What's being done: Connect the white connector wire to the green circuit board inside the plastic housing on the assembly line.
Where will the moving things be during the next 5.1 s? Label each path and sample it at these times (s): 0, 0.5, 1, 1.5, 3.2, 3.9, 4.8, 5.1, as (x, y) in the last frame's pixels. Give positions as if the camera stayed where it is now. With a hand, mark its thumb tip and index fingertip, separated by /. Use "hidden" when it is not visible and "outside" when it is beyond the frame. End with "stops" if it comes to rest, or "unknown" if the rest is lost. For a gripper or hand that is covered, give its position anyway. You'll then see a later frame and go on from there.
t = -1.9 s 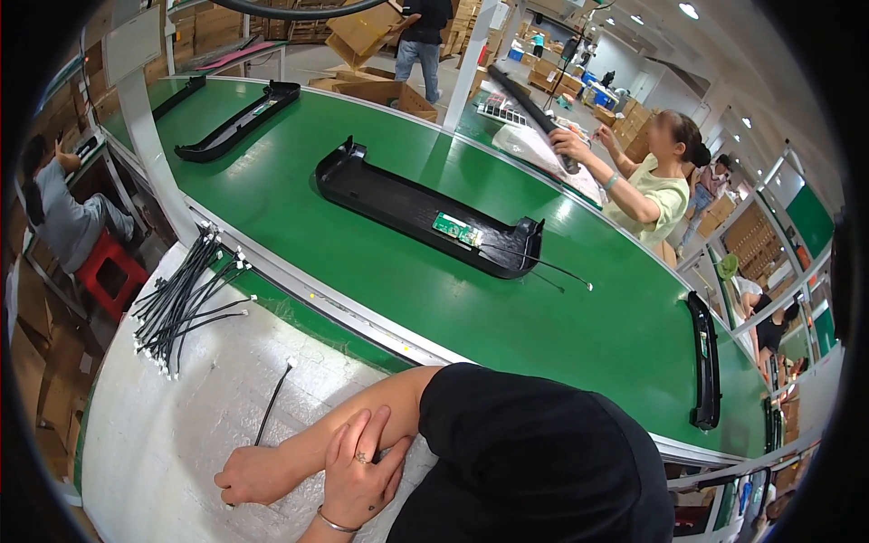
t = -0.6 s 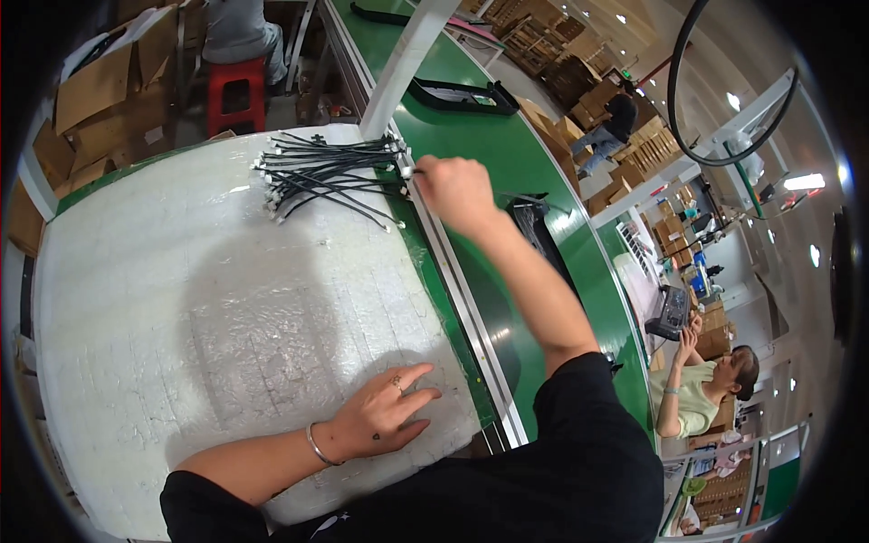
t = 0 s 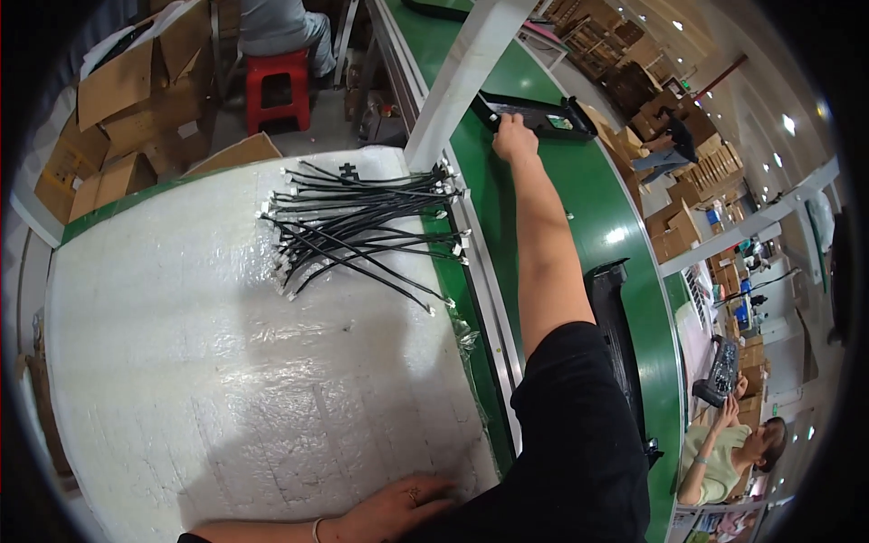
black plastic housing with green circuit board: (536, 119) (551, 184) outside outside outside outside (597, 215) (570, 173)
black wire with white connectors: (509, 132) (581, 242) outside (428, 483) (493, 467) (470, 489) (662, 311) (627, 258)
left hand: (431, 514)/(454, 495) (455, 498)/(458, 462) outside/(264, 542) (127, 522)/(105, 498) (363, 536)/(352, 498) outside/(332, 503) (419, 491)/(417, 445) (433, 492)/(429, 448)
right hand: (501, 134)/(507, 120) (570, 244)/(578, 219) outside (351, 499)/(354, 495) (400, 511)/(408, 504) outside (591, 250)/(606, 244) (563, 197)/(573, 195)

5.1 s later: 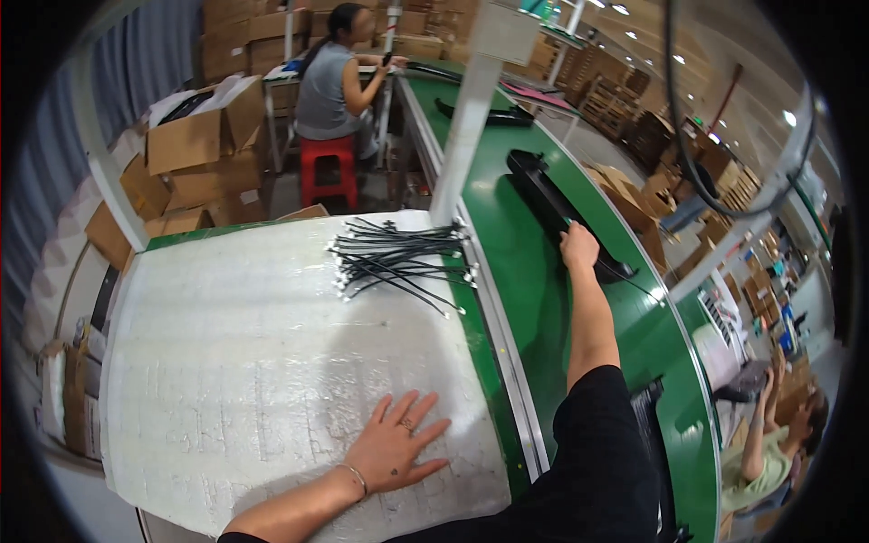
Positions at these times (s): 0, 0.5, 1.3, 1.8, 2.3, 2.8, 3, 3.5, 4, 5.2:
black plastic housing with green circuit board: (563, 214) (568, 241) stops
black wire with white connectors: (625, 278) (625, 309) stops
black wire with white connectors: hidden hidden (373, 246) (417, 339) (413, 334) (414, 337) (414, 338) (411, 340) (404, 341) (396, 338)
left hand: (445, 459)/(444, 420) (451, 451)/(453, 410) (441, 426)/(445, 398) (334, 298)/(343, 308) (331, 304)/(333, 299) (338, 310)/(339, 305) (339, 309)/(341, 305) (330, 301)/(333, 298) (325, 304)/(327, 304) (321, 300)/(323, 304)
right hand: (562, 236)/(571, 233) (518, 257)/(521, 235) (336, 245)/(341, 239) (352, 315)/(348, 310) (346, 322)/(349, 319) (347, 322)/(351, 321) (346, 321)/(351, 319) (346, 324)/(352, 320) (336, 327)/(339, 323) (335, 330)/(337, 321)

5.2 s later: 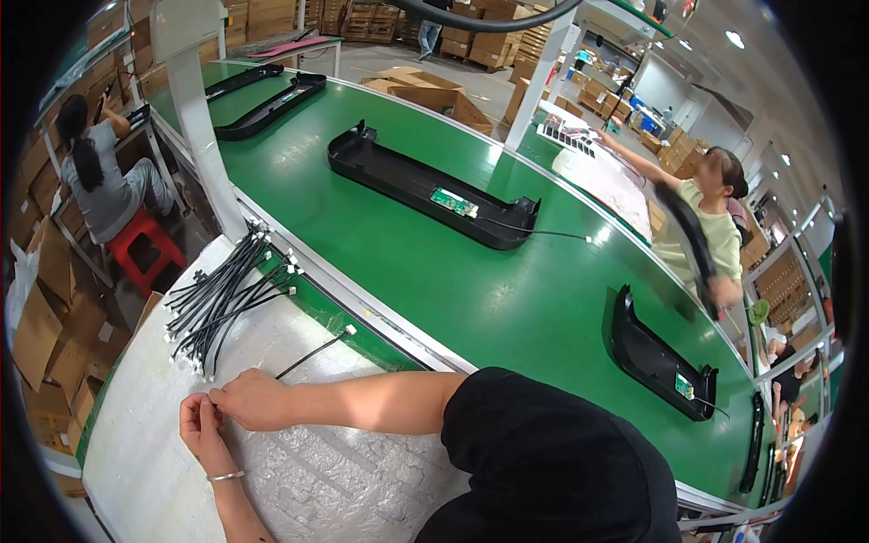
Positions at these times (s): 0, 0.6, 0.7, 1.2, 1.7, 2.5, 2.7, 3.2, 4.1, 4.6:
black wire with white connectors: (282, 375) (285, 373) (285, 374) (283, 374) (281, 373) (282, 372) (281, 372) (282, 373) (305, 275) (315, 164)
left hand: (202, 397)/(206, 399) (204, 396)/(209, 398) (205, 398)/(210, 400) (204, 397)/(207, 398) (201, 396)/(206, 397) (200, 395)/(204, 396) (200, 395)/(204, 396) (200, 395)/(204, 395) (211, 385)/(217, 383) (222, 392)/(225, 392)
right hand: (233, 411)/(228, 402) (234, 409)/(231, 402) (235, 409)/(232, 402) (233, 410)/(230, 403) (235, 410)/(228, 402) (235, 413)/(227, 402) (235, 413)/(229, 403) (234, 411)/(229, 403) (248, 296)/(251, 290) (289, 159)/(293, 154)

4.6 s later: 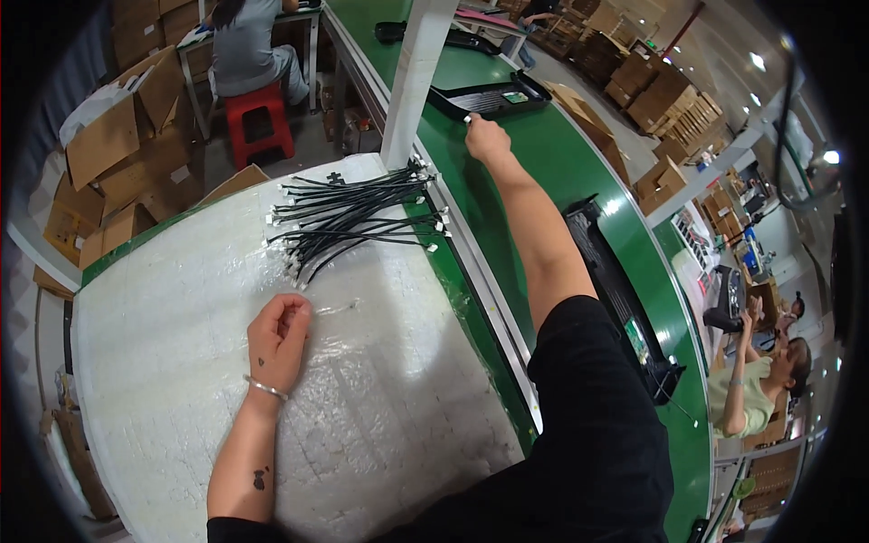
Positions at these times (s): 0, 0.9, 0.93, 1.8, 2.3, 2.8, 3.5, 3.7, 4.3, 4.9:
black plastic housing with green circuit board: (489, 99) (487, 120) (486, 122) (549, 164) (473, 466) (310, 530) (331, 527) (331, 527) (338, 525) (316, 503)
black wire with white connectors: (489, 141) (501, 147) (506, 151) (607, 175) (613, 432) (562, 524) (459, 493) (470, 467) (489, 437) (491, 428)
left hand: (305, 307)/(306, 308) (299, 314)/(300, 314) (301, 315)/(301, 315) (310, 305)/(309, 307) (427, 371)/(432, 332) (278, 431)/(282, 423) (395, 480)/(384, 488) (399, 475)/(387, 482) (353, 496)/(346, 452) (363, 499)/(349, 446)
right hand: (469, 123)/(472, 120) (483, 133)/(491, 138) (488, 139)/(496, 144) (588, 169)/(595, 168) (593, 412)/(594, 396) (521, 460)/(517, 455) (410, 478)/(411, 482) (417, 471)/(418, 471) (433, 470)/(424, 470) (426, 464)/(420, 459)

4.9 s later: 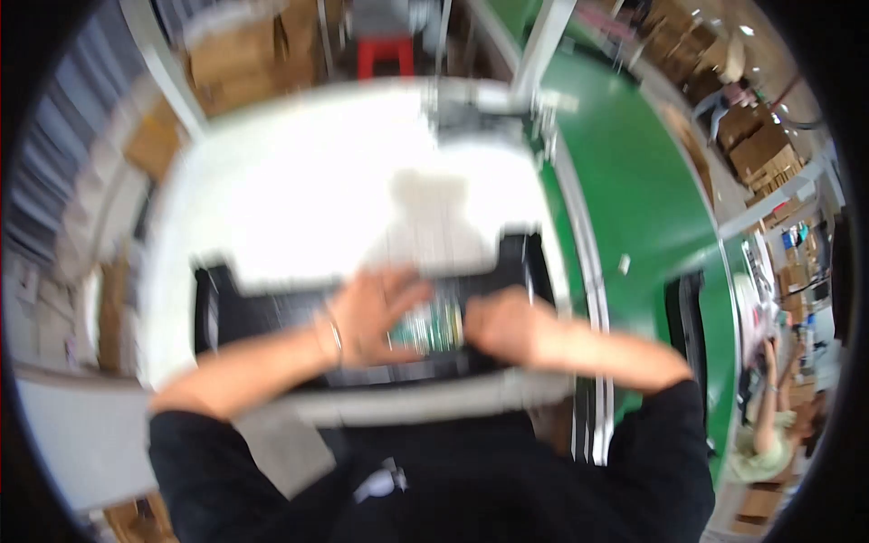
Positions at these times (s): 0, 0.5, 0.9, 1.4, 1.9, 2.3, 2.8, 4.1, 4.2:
black plastic housing with green circuit board: (373, 326) (431, 291) (656, 196) (665, 176) (683, 248) stops
black wire with white connectors: (557, 310) (579, 259) (728, 272) (711, 255) (719, 345) stops
black wire with white connectors: hidden hidden hidden hidden (501, 118) (456, 105) (490, 87) (466, 107) (467, 98)
left hand: (414, 351)/(425, 288) (451, 339)/(485, 275) (416, 308)/(429, 268) (498, 247)/(493, 209) (492, 207)/(487, 201) (384, 112)/(400, 118) (394, 114)/(415, 122) (449, 151)/(453, 160) (448, 153)/(452, 164)
right hand: (488, 331)/(483, 325) (507, 347)/(511, 340) (680, 247)/(690, 244) (651, 173)/(662, 154) (441, 122)/(448, 120) (429, 110)/(431, 107) (506, 51)/(496, 52) (472, 72)/(443, 81) (475, 68)/(447, 79)

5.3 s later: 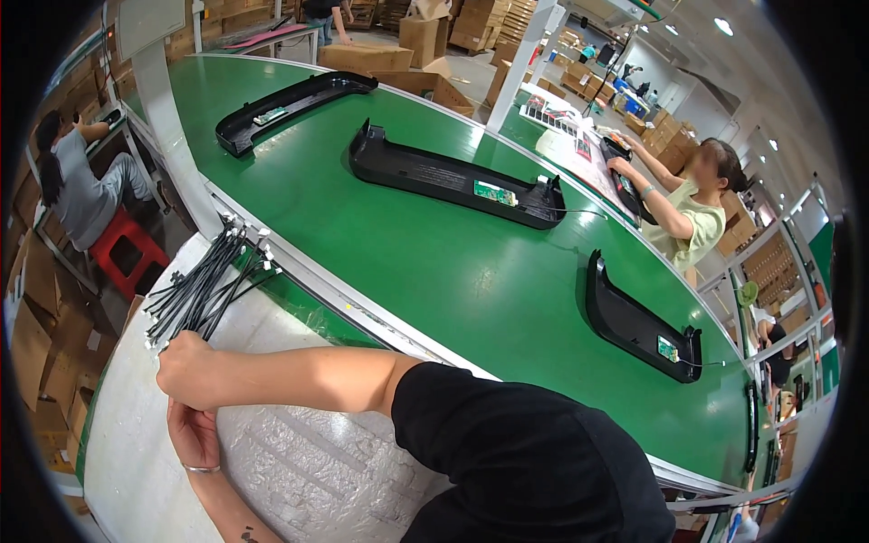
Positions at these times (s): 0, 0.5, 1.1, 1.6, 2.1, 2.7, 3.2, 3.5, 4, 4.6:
black plastic housing with green circuit board: (292, 107) (292, 107) (292, 107) (296, 116) (355, 236) outside outside outside outside (325, 542)
black wire with white connectors: (210, 356) (212, 358) (321, 156) (307, 156) (547, 300) (462, 349) (395, 420) (391, 457) (406, 404) (398, 421)
left hand: (176, 390)/(182, 374) (175, 388)/(183, 371) (181, 384)/(190, 374) (185, 385)/(193, 373) (233, 387)/(194, 355) outside (351, 511)/(363, 503) (349, 501)/(354, 508) (327, 517)/(288, 484) (339, 521)/(295, 489)
right hand: (194, 393)/(187, 383) (201, 395)/(193, 383) (266, 176)/(269, 176) (260, 158)/(265, 149) (466, 312)/(516, 276) (406, 405)/(398, 350) (333, 461)/(335, 469) (365, 477)/(356, 483) (358, 463)/(355, 461) (362, 474)/(358, 466)

